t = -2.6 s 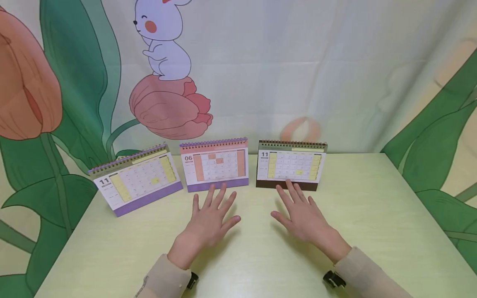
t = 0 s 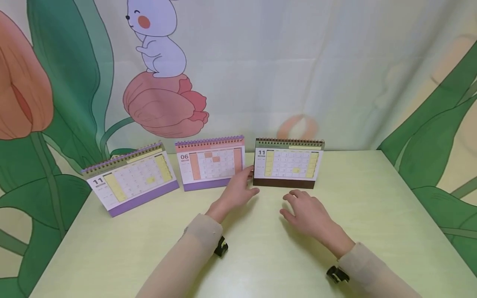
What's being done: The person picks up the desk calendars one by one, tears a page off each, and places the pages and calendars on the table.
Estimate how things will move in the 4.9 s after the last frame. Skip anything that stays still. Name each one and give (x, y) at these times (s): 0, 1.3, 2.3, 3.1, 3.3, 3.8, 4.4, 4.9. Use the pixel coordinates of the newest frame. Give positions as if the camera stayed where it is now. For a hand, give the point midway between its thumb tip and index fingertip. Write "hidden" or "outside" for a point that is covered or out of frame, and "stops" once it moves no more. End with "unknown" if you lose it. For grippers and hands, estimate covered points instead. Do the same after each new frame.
desk calendar with brown base: (288, 163) (289, 165) (285, 157) (288, 167) stops
right hand: (273, 199) (272, 199) (272, 196) (269, 175) (268, 173) unknown

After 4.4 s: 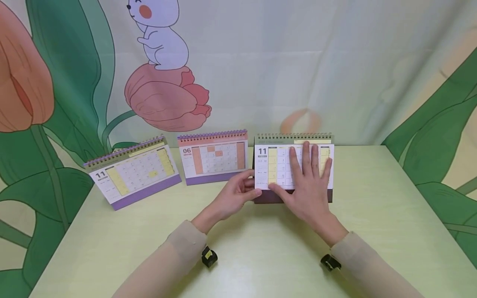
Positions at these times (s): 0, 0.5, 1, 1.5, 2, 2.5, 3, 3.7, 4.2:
desk calendar with brown base: (293, 168) (293, 166) (291, 166) (287, 165) (288, 165) (294, 163) (291, 164) (284, 163) (282, 164)

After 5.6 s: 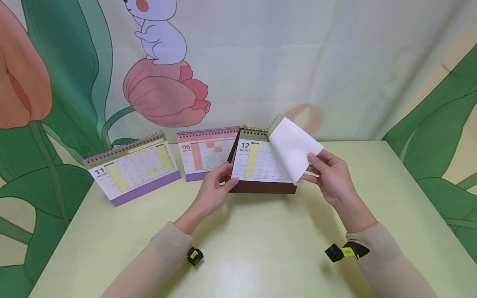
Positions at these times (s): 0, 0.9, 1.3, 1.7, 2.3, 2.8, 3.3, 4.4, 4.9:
desk calendar with brown base: (265, 161) (263, 161) (262, 162) (258, 162) (247, 160) (250, 166) (252, 171) (258, 174) (258, 176)
November calendar page: (294, 147) (290, 147) (297, 146) (309, 144) (331, 136) (340, 141) (337, 149) (344, 148) (345, 147)
left hand: (235, 171) (233, 171) (229, 171) (225, 169) (213, 167) (212, 171) (213, 175) (219, 178) (218, 180)
right hand: (293, 152) (291, 151) (301, 145) (316, 136) (340, 130) (345, 135) (342, 140) (347, 140) (350, 137)

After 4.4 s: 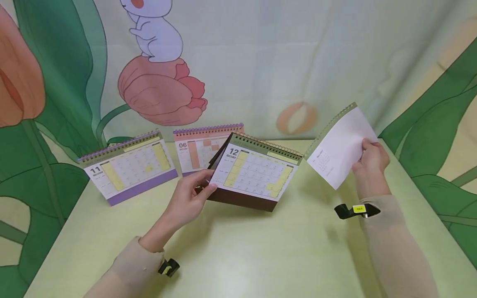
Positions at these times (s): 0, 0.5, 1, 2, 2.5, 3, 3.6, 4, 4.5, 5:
desk calendar with brown base: (255, 172) (255, 174) (230, 157) (242, 160) (244, 161) (246, 162) stops
November calendar page: (341, 147) (342, 145) (347, 146) (357, 148) (366, 144) (380, 144) (371, 141) (358, 142) (370, 165) (374, 171)
left hand: (216, 177) (215, 178) (193, 166) (208, 171) (210, 172) (212, 173) stops

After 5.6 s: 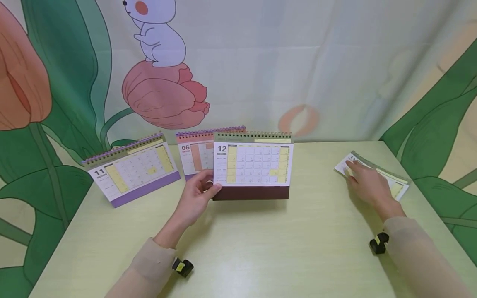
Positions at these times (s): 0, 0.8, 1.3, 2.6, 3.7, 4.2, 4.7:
desk calendar with brown base: (253, 166) (263, 162) (274, 159) (287, 156) (290, 153) stops
left hand: (219, 175) (230, 173) (240, 171) (251, 165) (253, 159) stops
right hand: (330, 166) (322, 171) (316, 179) (299, 193) (294, 196) stops

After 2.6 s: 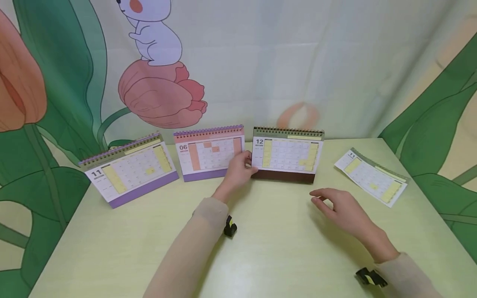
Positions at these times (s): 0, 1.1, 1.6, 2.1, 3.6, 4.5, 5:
left hand: (250, 164) (252, 158) (251, 155) (249, 158) (184, 161) (190, 165) (190, 167)
right hand: (298, 192) (293, 195) (292, 195) (291, 196) (285, 195) stops

